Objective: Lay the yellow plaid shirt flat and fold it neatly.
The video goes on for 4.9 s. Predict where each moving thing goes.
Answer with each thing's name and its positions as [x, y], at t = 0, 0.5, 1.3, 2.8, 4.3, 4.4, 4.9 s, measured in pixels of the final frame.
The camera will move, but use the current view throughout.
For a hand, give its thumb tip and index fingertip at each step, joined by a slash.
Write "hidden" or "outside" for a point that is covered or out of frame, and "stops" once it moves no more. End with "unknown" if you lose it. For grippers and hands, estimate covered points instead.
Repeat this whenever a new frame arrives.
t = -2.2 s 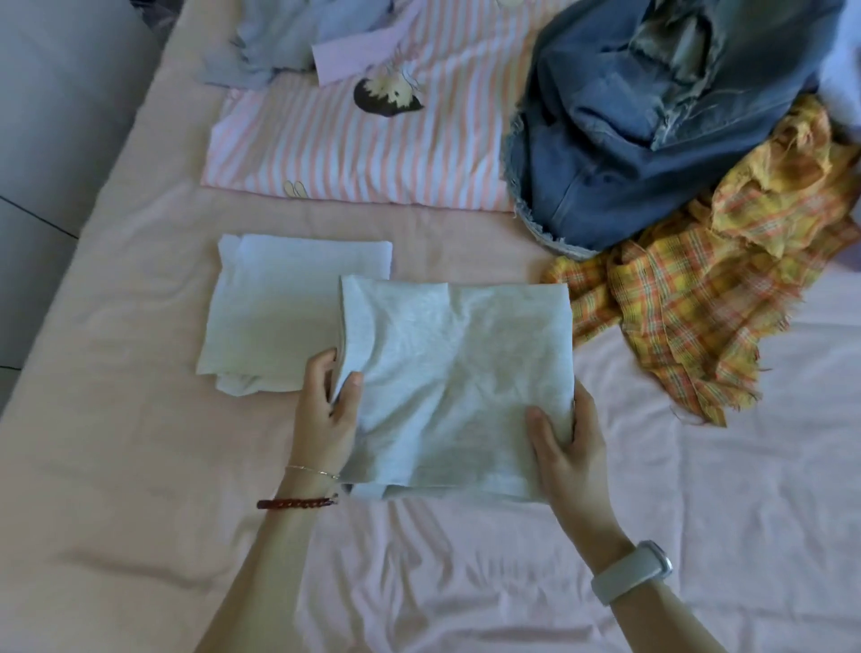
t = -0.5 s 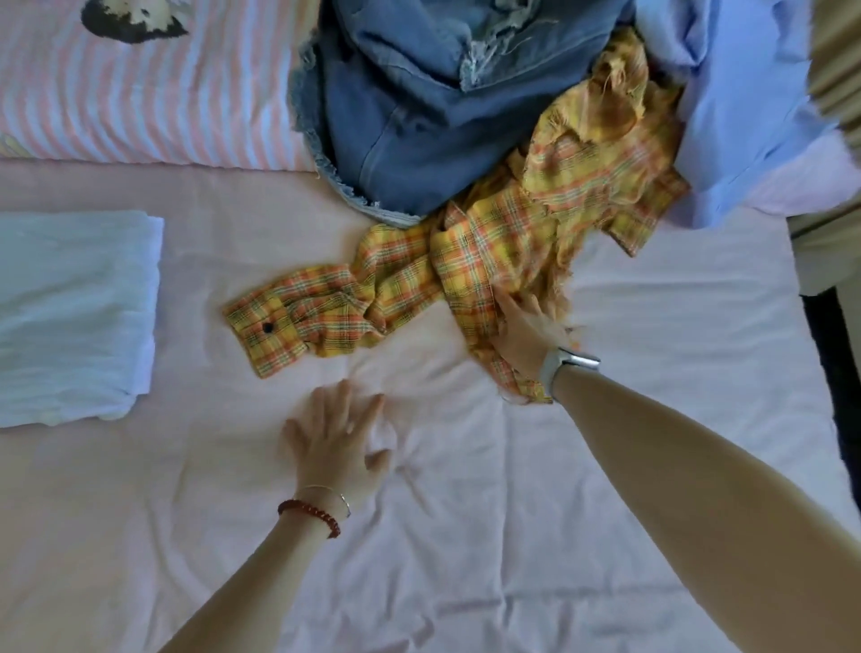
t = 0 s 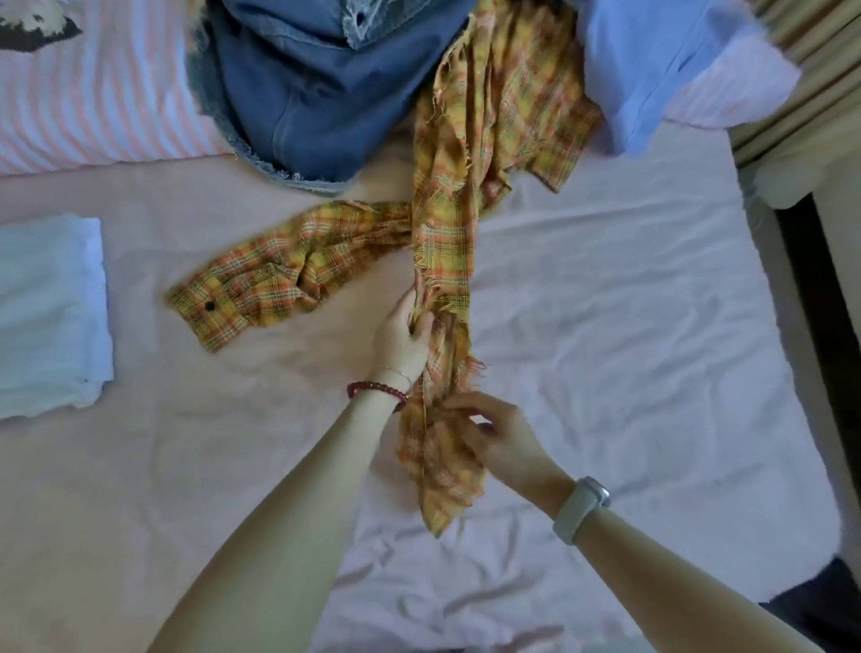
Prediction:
yellow plaid shirt: [447, 242] [437, 291] [408, 404] hidden hidden hidden hidden
left hand: [433, 309]/[409, 274] [370, 451]/[378, 434] [351, 499]/[355, 460] unknown
right hand: [458, 418]/[438, 412] [449, 298]/[457, 264] [436, 412]/[429, 415] unknown

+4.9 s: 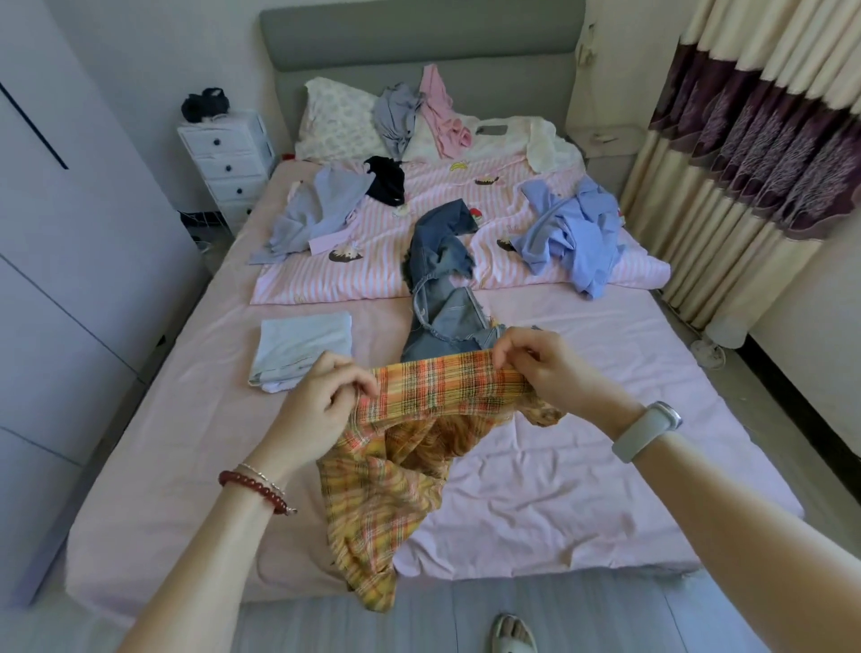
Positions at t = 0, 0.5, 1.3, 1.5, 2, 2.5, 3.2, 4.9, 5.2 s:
yellow plaid shirt: [404, 444] [380, 443] [326, 463] [311, 471] outside outside [446, 399] [518, 388] [531, 366]
left hand: [362, 382]/[382, 394] [361, 365]/[347, 373] [231, 368]/[227, 382] [126, 370]/[131, 373] unknown
right hand: [510, 350]/[495, 365] [473, 393]/[466, 374] [482, 372]/[467, 361] [512, 312]/[491, 293] outside [799, 458]/[741, 448] [462, 318]/[469, 303] [643, 412]/[642, 413] [668, 347]/[669, 350]

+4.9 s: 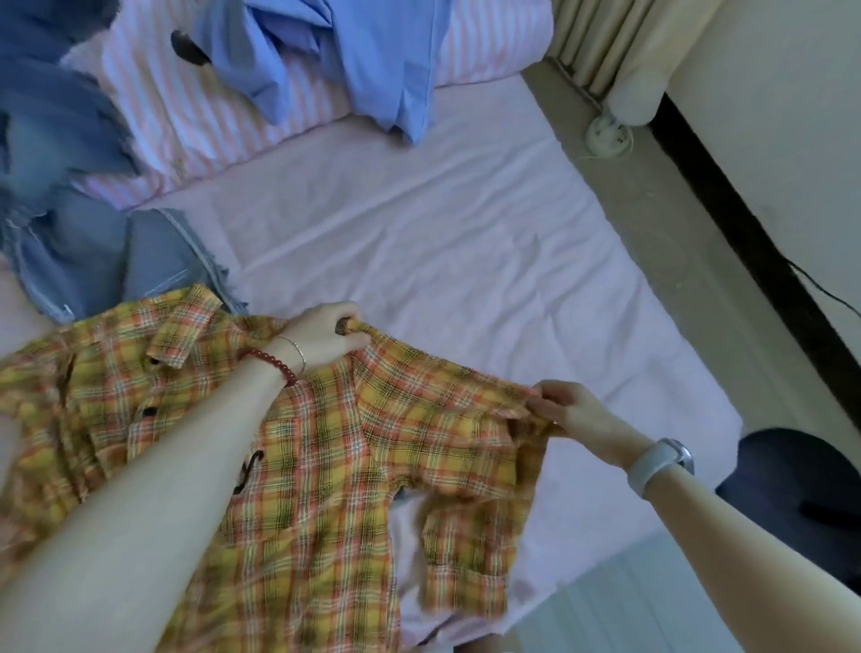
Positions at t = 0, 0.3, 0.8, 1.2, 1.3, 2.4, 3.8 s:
yellow plaid shirt: [276, 478] [282, 434] [355, 426] [405, 385] [409, 390] [260, 501] [303, 533]
left hand: [370, 335]/[360, 336] [371, 286]/[358, 284] [456, 315]/[442, 303] [460, 281]/[451, 287] [463, 285]/[457, 289] [248, 626]/[205, 620] outside
right hand: [527, 406]/[525, 416] [560, 271]/[563, 272] [607, 352]/[609, 364] [719, 276]/[724, 261] [730, 286]/[729, 257] [399, 581]/[416, 588] [633, 643]/[632, 591]

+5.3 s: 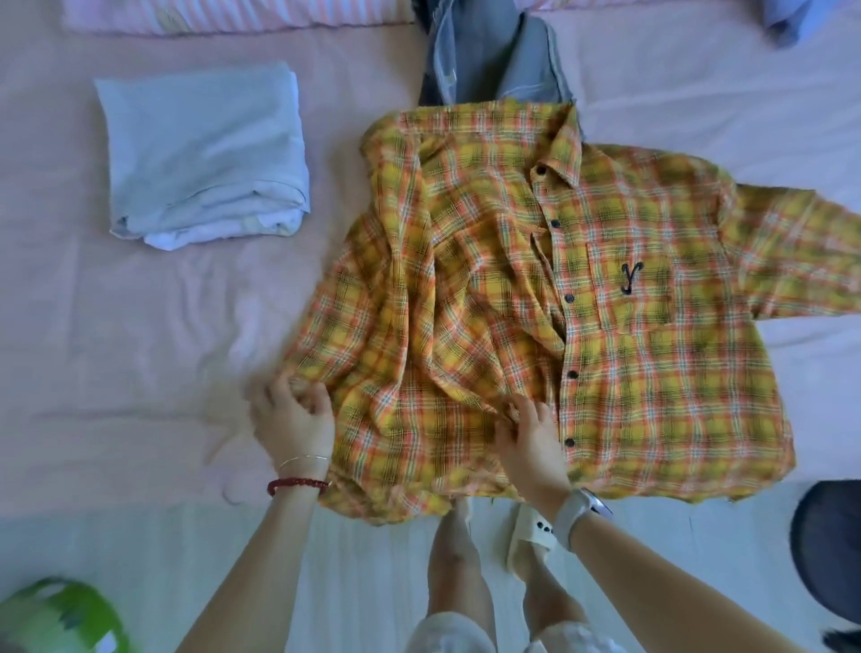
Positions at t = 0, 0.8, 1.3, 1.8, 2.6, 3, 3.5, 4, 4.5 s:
yellow plaid shirt: [552, 316] [539, 309] [544, 315] [593, 375] [552, 353] [550, 360] [558, 327] [557, 283] [555, 278]
left hand: [315, 388]/[286, 375] [454, 476]/[438, 462] [461, 444]/[452, 445] [457, 492]/[435, 494] [431, 574]/[386, 541] [402, 466]/[395, 446] [427, 237]/[391, 227] [488, 144]/[468, 114] [499, 176]/[499, 170]
right hand: [502, 418]/[503, 392] [516, 348]/[502, 337] [549, 446]/[548, 442] [604, 452]/[613, 493] [598, 549]/[596, 504] [555, 474]/[554, 424] [573, 244]/[561, 214] [553, 159]/[523, 149] [552, 156]/[540, 162]

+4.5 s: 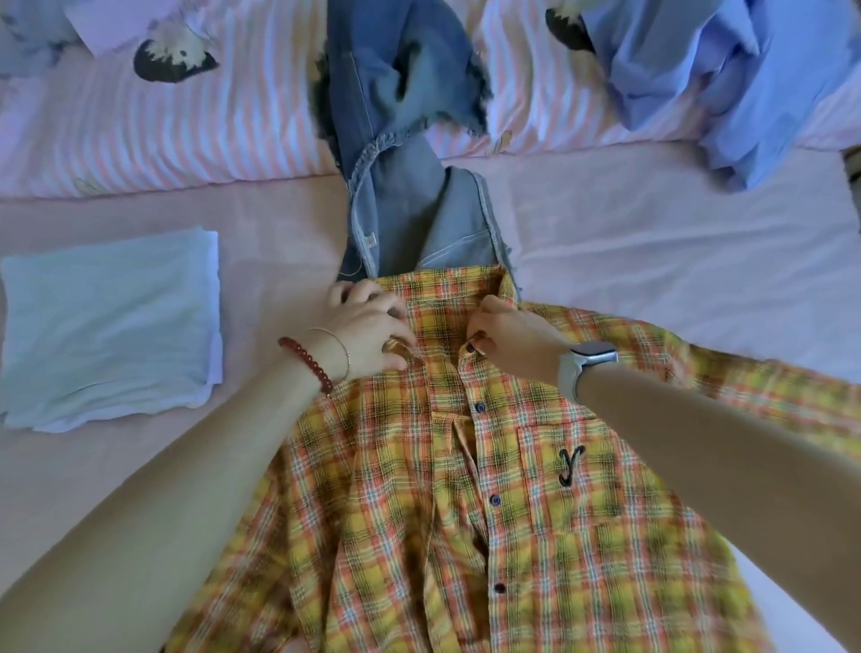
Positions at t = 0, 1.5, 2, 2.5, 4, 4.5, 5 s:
yellow plaid shirt: [478, 478] [496, 514] [487, 489] [483, 496] [455, 530] [487, 520] [496, 506]
left hand: [412, 360]/[417, 345] [459, 478]/[463, 473] unknown
right hand: [475, 331]/[465, 330] [502, 608]/[495, 629] [505, 634]/[509, 640] [477, 563]/[476, 497] [335, 577]/[329, 575] [374, 561]/[424, 525] [500, 525]/[480, 512]

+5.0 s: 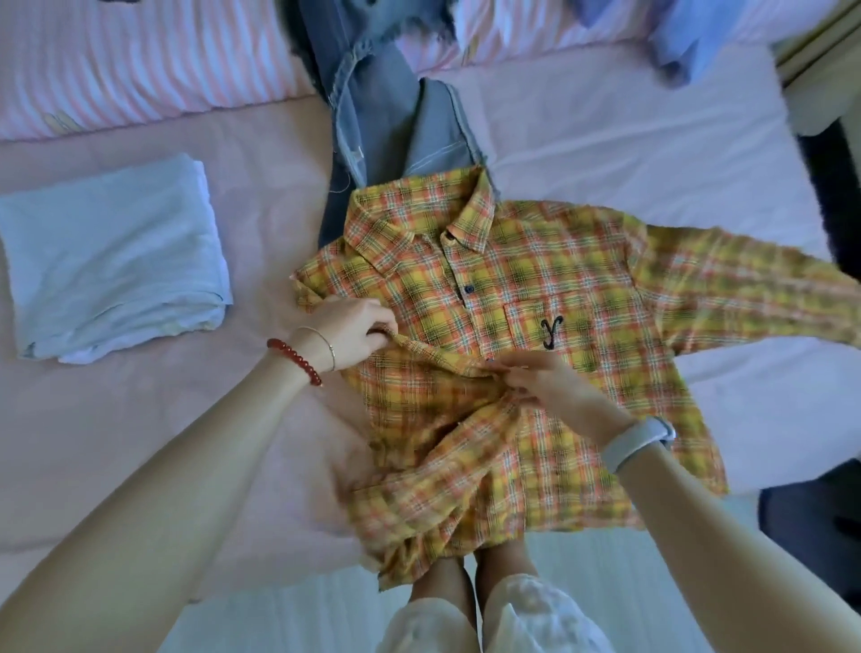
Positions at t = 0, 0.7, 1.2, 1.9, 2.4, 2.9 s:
yellow plaid shirt: [498, 364] [514, 375] [512, 380] [499, 371] stops
left hand: [392, 329]/[391, 324] [461, 330]/[447, 327] unknown
right hand: [503, 375]/[486, 371] [509, 418]/[510, 427] [544, 400]/[526, 384] [581, 346]/[595, 353] [603, 387]/[600, 410] [636, 394]/[662, 405]

